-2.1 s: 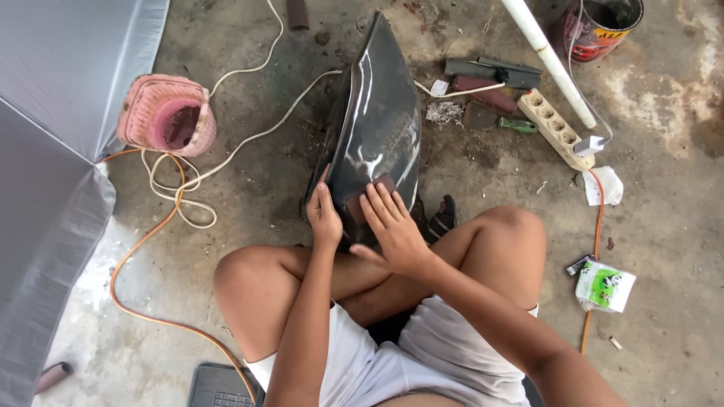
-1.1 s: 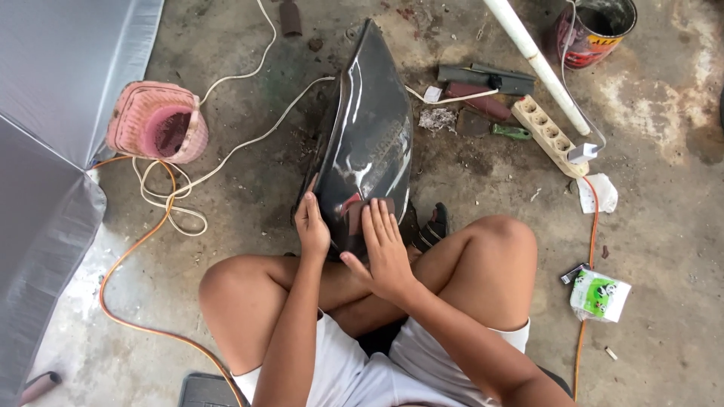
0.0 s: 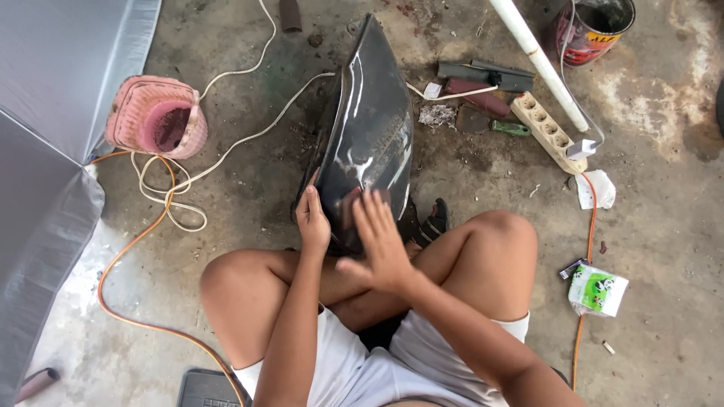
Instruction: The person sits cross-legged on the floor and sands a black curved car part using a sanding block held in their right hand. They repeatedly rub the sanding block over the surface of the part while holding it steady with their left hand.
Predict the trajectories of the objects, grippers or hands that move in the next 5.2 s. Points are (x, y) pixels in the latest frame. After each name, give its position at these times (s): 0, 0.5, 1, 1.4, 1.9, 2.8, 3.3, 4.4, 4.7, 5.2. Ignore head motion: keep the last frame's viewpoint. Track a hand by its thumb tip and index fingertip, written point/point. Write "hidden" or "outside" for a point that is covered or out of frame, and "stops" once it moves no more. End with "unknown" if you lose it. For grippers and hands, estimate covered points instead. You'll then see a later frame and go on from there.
brown sandpaper block: (364, 205) (360, 208) (368, 182) (370, 179) (360, 195) (359, 211) (361, 205) (360, 209) (363, 187) (362, 209)
right hand: (335, 267)/(353, 202) (335, 255)/(344, 206) (346, 215)/(358, 172) (348, 215)/(362, 172) (329, 238)/(349, 192) (330, 266)/(342, 219) (331, 258)/(348, 200) (330, 266)/(344, 210) (332, 237)/(351, 182) (332, 264)/(346, 210)

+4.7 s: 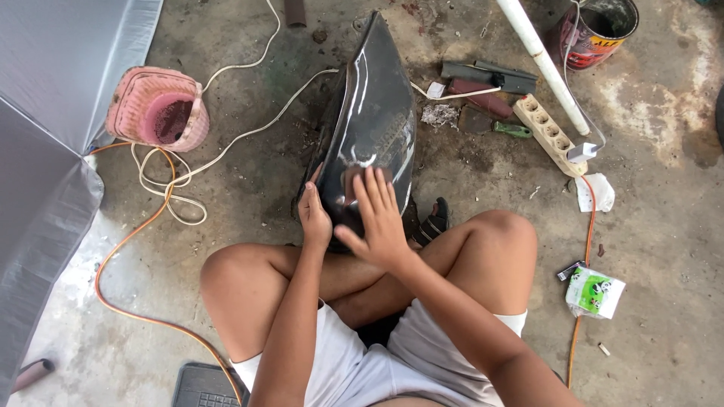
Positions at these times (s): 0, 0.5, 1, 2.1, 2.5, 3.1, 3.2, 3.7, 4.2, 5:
brown sandpaper block: (366, 183) (365, 205) (363, 204) (359, 196) (366, 184) (364, 201) (368, 183) (370, 184) (370, 210) (376, 202)
right hand: (333, 232)/(354, 178) (333, 259)/(349, 205) (335, 255)/(349, 204) (332, 241)/(345, 194) (341, 222)/(356, 177) (343, 244)/(355, 198) (345, 221)/(362, 175) (342, 232)/(364, 174) (338, 260)/(362, 204) (344, 240)/(372, 191)

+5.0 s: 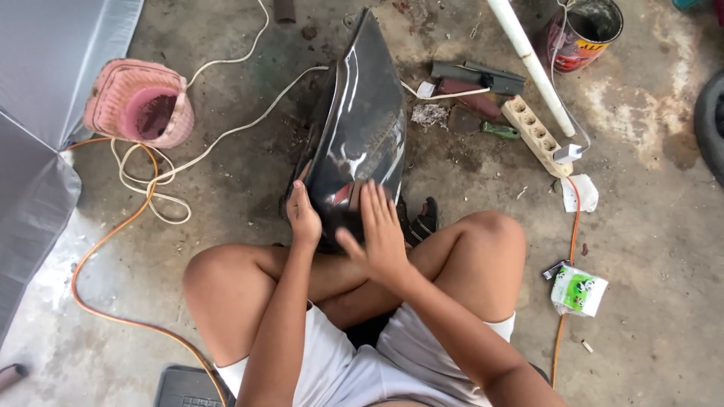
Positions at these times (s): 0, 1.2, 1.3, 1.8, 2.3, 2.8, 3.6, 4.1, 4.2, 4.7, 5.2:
brown sandpaper block: (368, 197) (369, 183) (364, 203) (372, 185) (373, 181) (368, 197) (366, 196) (370, 179) (368, 190) (377, 183) (385, 165)
right hand: (335, 235)/(363, 186) (336, 220)/(363, 173) (333, 246)/(359, 196) (340, 220)/(365, 174) (340, 219)/(366, 171) (333, 242)/(361, 190) (331, 237)/(359, 187) (339, 216)/(365, 169) (335, 229)/(363, 181) (347, 213)/(371, 170) (354, 210)/(384, 154)

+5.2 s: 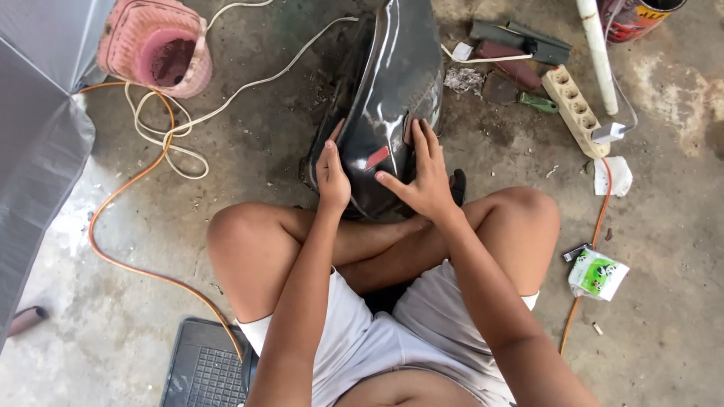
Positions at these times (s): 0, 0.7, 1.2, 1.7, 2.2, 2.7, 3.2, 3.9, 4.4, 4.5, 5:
brown sandpaper block: (415, 131) (394, 158) (399, 136) (407, 155) (405, 149) (405, 144) (405, 148) (406, 142) (400, 158) (399, 163) (394, 140)
left hand: (329, 143)/(343, 119) (327, 142)/(340, 121) (324, 141)/(337, 122) (323, 142)/(333, 122) (321, 144)/(329, 122) (325, 142)/(337, 123) (326, 140)/(337, 124) (345, 149)/(339, 127) (323, 140)/(338, 119) stops
right hand: (378, 177)/(415, 119) (343, 218)/(377, 148) (351, 179)/(391, 119) (340, 194)/(396, 139) (337, 188)/(392, 135) (343, 181)/(393, 129) (341, 188)/(391, 133) (355, 171)/(397, 125) (344, 205)/(387, 147) (343, 210)/(384, 151) (345, 189)/(379, 129)

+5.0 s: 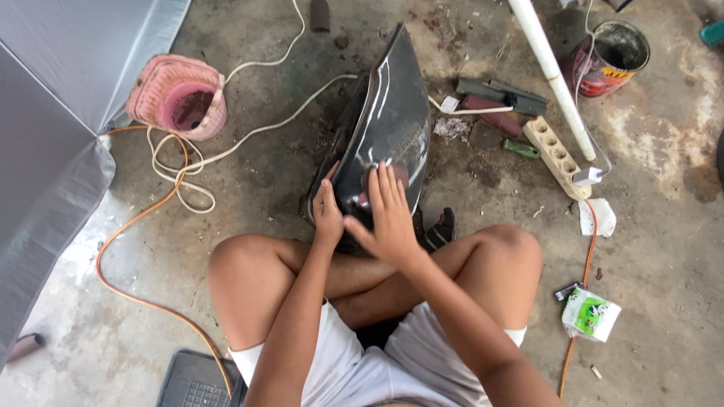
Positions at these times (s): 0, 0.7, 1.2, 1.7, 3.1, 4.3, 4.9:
brown sandpaper block: (387, 180) (389, 183) (380, 196) (386, 186) (395, 181) (401, 180) (393, 184)
right hand: (342, 224)/(373, 170) (341, 227)/(365, 180) (333, 247)/(351, 199) (336, 232)/(360, 184) (360, 209)/(386, 167) (363, 206)/(391, 165) (355, 233)/(372, 177)

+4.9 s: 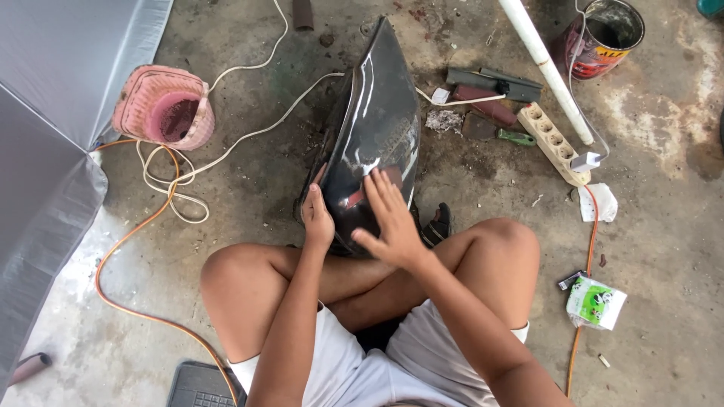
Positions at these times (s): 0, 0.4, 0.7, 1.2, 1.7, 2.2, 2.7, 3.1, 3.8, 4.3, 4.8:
brown sandpaper block: (385, 183) (389, 189) (395, 184) (391, 202) (392, 194) (402, 174) (407, 161) (405, 162) (389, 179) (396, 163) (402, 154)
right hand: (349, 235)/(363, 177) (355, 236)/(374, 180) (364, 215)/(384, 167) (357, 243)/(376, 192) (361, 228)/(380, 180) (382, 192)/(396, 158) (388, 169)/(403, 145) (383, 173)/(400, 146) (356, 224)/(372, 169) (375, 189)/(385, 150) (384, 174)/(395, 139)

